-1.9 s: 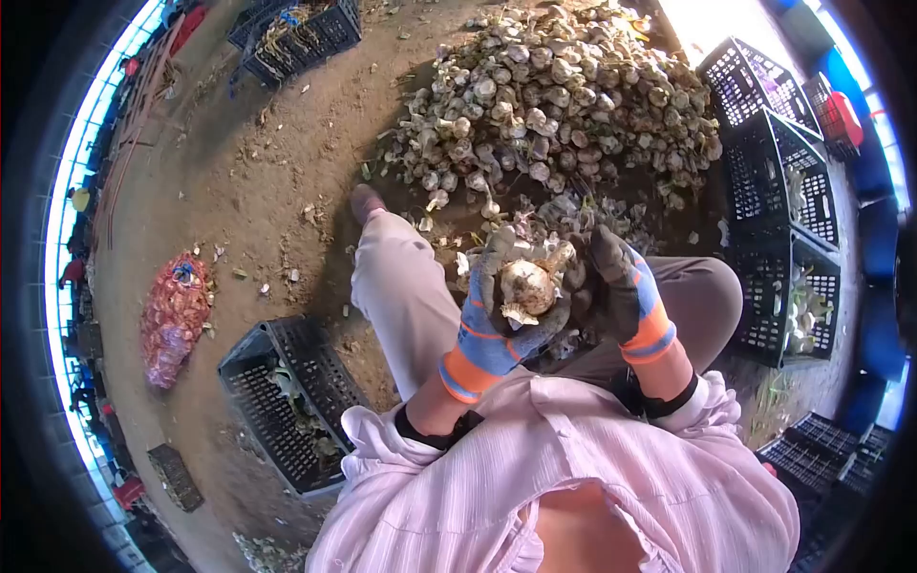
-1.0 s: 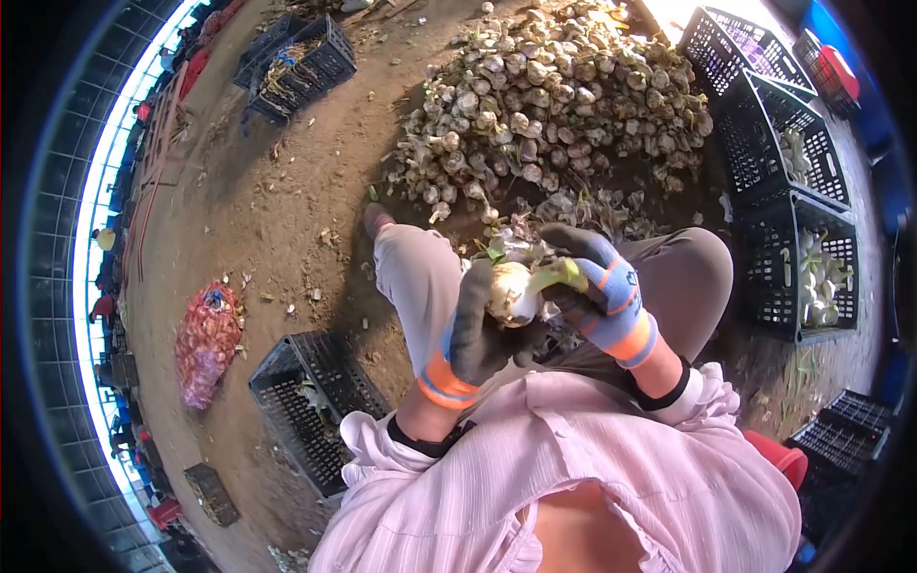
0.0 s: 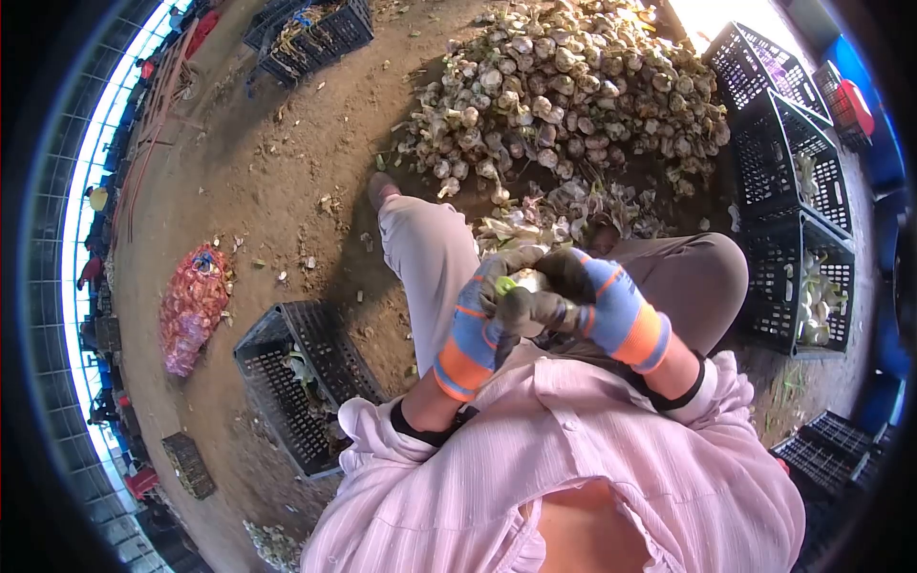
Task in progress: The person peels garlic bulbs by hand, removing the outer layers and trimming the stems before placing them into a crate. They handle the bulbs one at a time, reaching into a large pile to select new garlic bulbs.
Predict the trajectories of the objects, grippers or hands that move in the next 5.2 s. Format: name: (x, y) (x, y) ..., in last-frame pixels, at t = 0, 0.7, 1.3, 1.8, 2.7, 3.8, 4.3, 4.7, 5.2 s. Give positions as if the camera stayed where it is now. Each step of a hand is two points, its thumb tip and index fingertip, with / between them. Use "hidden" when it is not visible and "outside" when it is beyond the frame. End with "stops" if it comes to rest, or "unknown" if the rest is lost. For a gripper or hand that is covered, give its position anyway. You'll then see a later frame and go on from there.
garlic bulb with short green stem: (524, 292) (517, 296) (514, 293) (518, 302) (518, 307) (570, 331) (654, 241) hidden hidden
left hand: (520, 295)/(535, 253) (506, 278)/(522, 251) (491, 265)/(517, 252) (503, 275)/(527, 263) (496, 280)/(531, 254) (539, 296)/(564, 243) (634, 253)/(623, 192) (589, 229)/(593, 188) (383, 139)/(395, 115)
right hand: (535, 308)/(525, 268) (552, 312)/(554, 291) (569, 261)/(568, 262) (557, 295)/(549, 285) (592, 277)/(583, 262) (611, 316)/(613, 286) (677, 233)/(657, 218) (673, 136)/(651, 126) (477, 150)/(485, 131)

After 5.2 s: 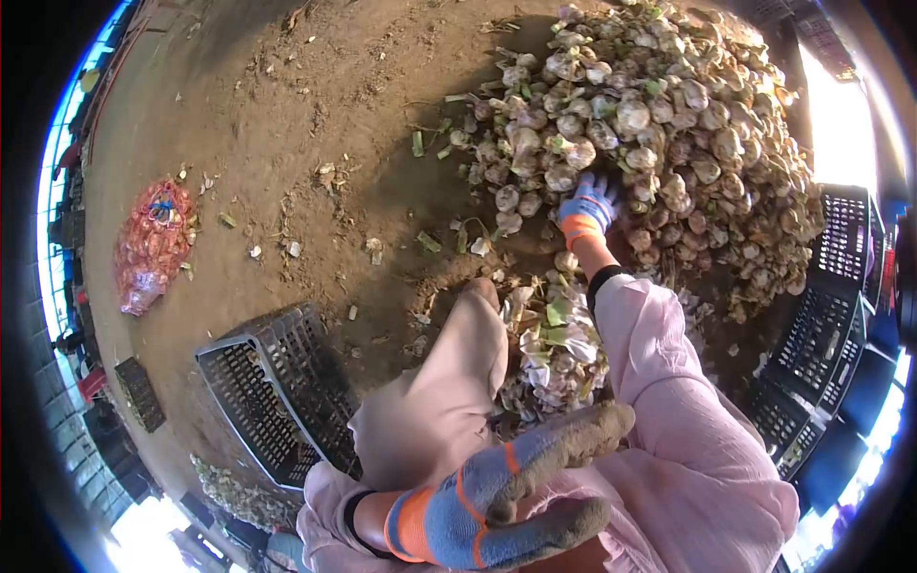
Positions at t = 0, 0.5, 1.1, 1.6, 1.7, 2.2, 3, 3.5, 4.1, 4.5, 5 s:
garlic bulb with long ragged stem: hidden (604, 407) outside outside outside (624, 565) outside (631, 567) (600, 567) (281, 568) hidden
left hand: (579, 527)/(615, 448) (608, 534)/(639, 484) outside/(652, 572) outside/(660, 555) outside/(656, 553) (622, 572)/(639, 541) outside/(650, 561) (630, 560)/(662, 550) outside/(624, 546) outside/(278, 559) (614, 367)/(587, 317)
right hand: (568, 199)/(588, 176) (634, 421)/(643, 383) outside/(668, 569) outside/(668, 571) (664, 570)/(663, 556) (648, 568)/(650, 556) (664, 572)/(659, 567) (709, 544)/(698, 550) (647, 544)/(649, 520) (696, 507)/(676, 502) (626, 309)/(622, 303)

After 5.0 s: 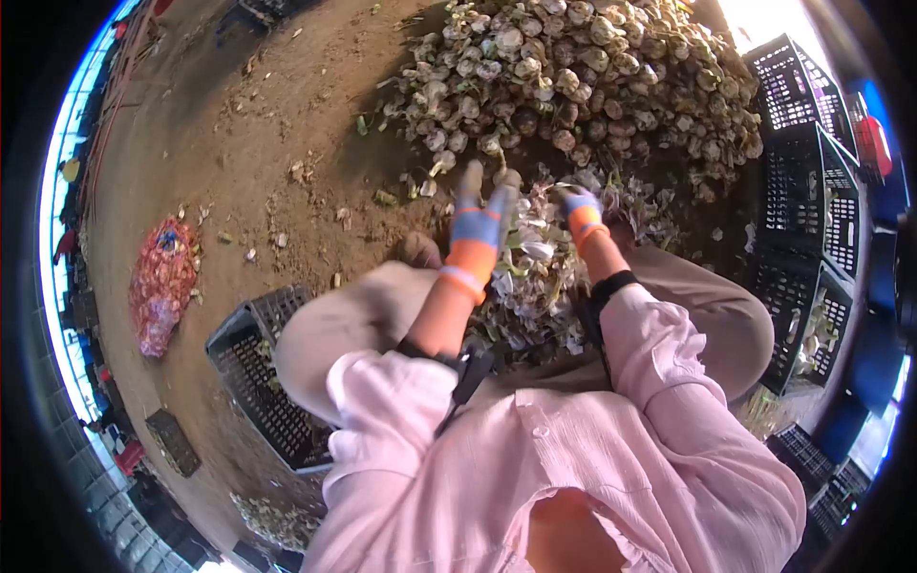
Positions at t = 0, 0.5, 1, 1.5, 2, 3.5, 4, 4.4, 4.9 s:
bunch of garlic peels: (530, 246) (527, 250) (550, 291) (829, 313) (694, 542) hidden hidden hidden hidden
left hand: (505, 184)/(478, 164) (523, 247)/(490, 213) (537, 277)/(555, 288) (830, 358)/(813, 357) (669, 532)/(680, 515) (568, 193)/(556, 183) (546, 264)/(561, 238) (580, 267)/(583, 234) (562, 92)/(533, 74)
right hand: (555, 187)/(554, 187) (533, 229)/(545, 213) (572, 278)/(571, 287) (829, 327)/(831, 292) outside/(705, 562) (656, 207)/(666, 194) (575, 249)/(570, 234) (587, 227)/(595, 201) (614, 114)/(618, 97)

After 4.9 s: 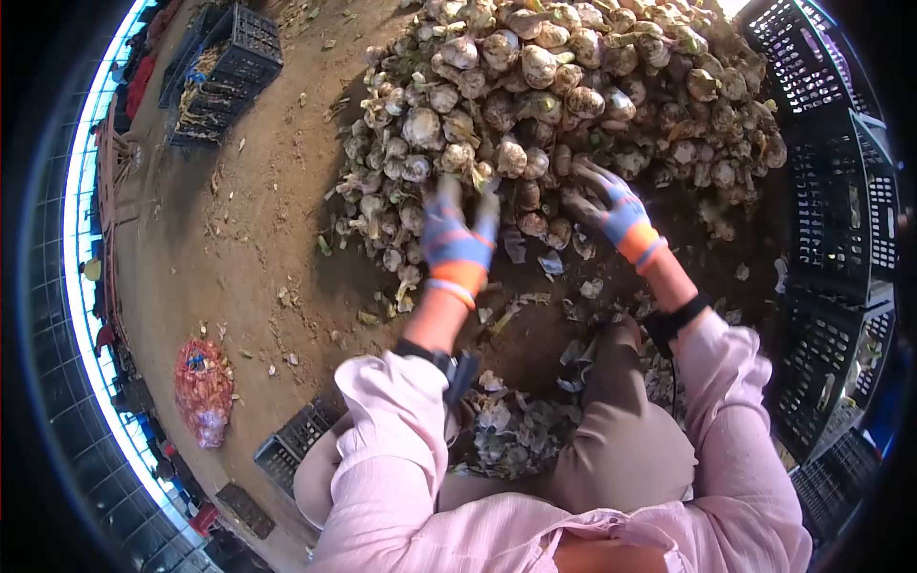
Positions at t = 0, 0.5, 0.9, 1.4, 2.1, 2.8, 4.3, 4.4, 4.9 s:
pinkish garlic bulb with thick green stem: hidden hidden hidden hidden (636, 376) outside outside outside outside
left hand: (494, 201)/(453, 183) (479, 192)/(437, 171) (560, 202)/(529, 162) (574, 304)/(569, 275) (587, 344)/(613, 303) outside outside outside outside
right hand: (576, 203)/(579, 169) (555, 200)/(549, 177) (609, 212)/(611, 182) (655, 238)/(659, 215) (665, 345)/(624, 298) outside outside/(574, 572) outside/(567, 563) outside

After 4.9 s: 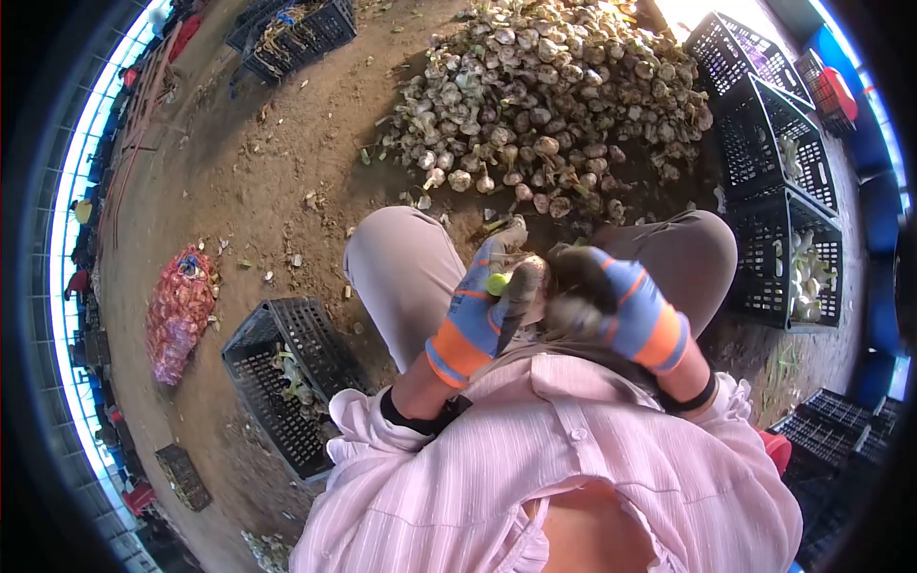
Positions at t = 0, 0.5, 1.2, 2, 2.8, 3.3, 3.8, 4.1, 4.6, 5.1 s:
pinkish garlic bulb with thick green stem: (524, 286) (537, 294) (541, 306) (542, 268) (558, 287) (554, 283) (562, 256) (570, 266) (630, 229) hidden
left hand: (534, 275)/(525, 237) (557, 318)/(542, 252) (529, 293)/(543, 255) (529, 272)/(525, 198) (550, 292)/(544, 212) (513, 271)/(545, 239) (542, 229)/(574, 193) (549, 233)/(576, 207) (611, 214)/(619, 188) (410, 91)/(441, 81)
right hand: (556, 310)/(555, 268) (557, 302)/(556, 272) (601, 266)/(582, 255) (586, 290)/(581, 255) (594, 293)/(586, 284) (583, 280)/(587, 278) (612, 290)/(629, 221) (596, 350)/(599, 337) (655, 259)/(635, 208) (650, 147)/(638, 140)

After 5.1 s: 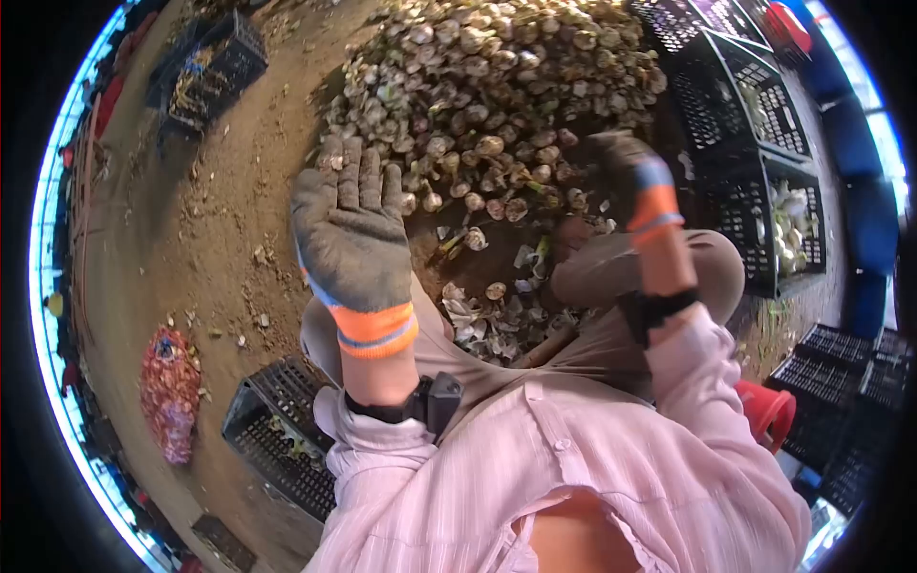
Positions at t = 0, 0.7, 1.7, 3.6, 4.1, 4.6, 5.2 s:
garlic bulb with pale green stem: hidden hidden (522, 395) (519, 346) (516, 375) (519, 397) (513, 380)
left hand: (299, 181)/(338, 144) (357, 187)/(371, 151) (501, 388)/(504, 315) (481, 330)/(511, 283) (507, 379)/(515, 316) (511, 382)/(517, 339) (475, 382)/(503, 296)
right hand: (610, 147)/(596, 140) (511, 183)/(517, 176) (573, 401)/(549, 372) (598, 354)/(580, 332) (538, 383)/(521, 343) (552, 385)/(551, 374) (550, 375)/(542, 333)

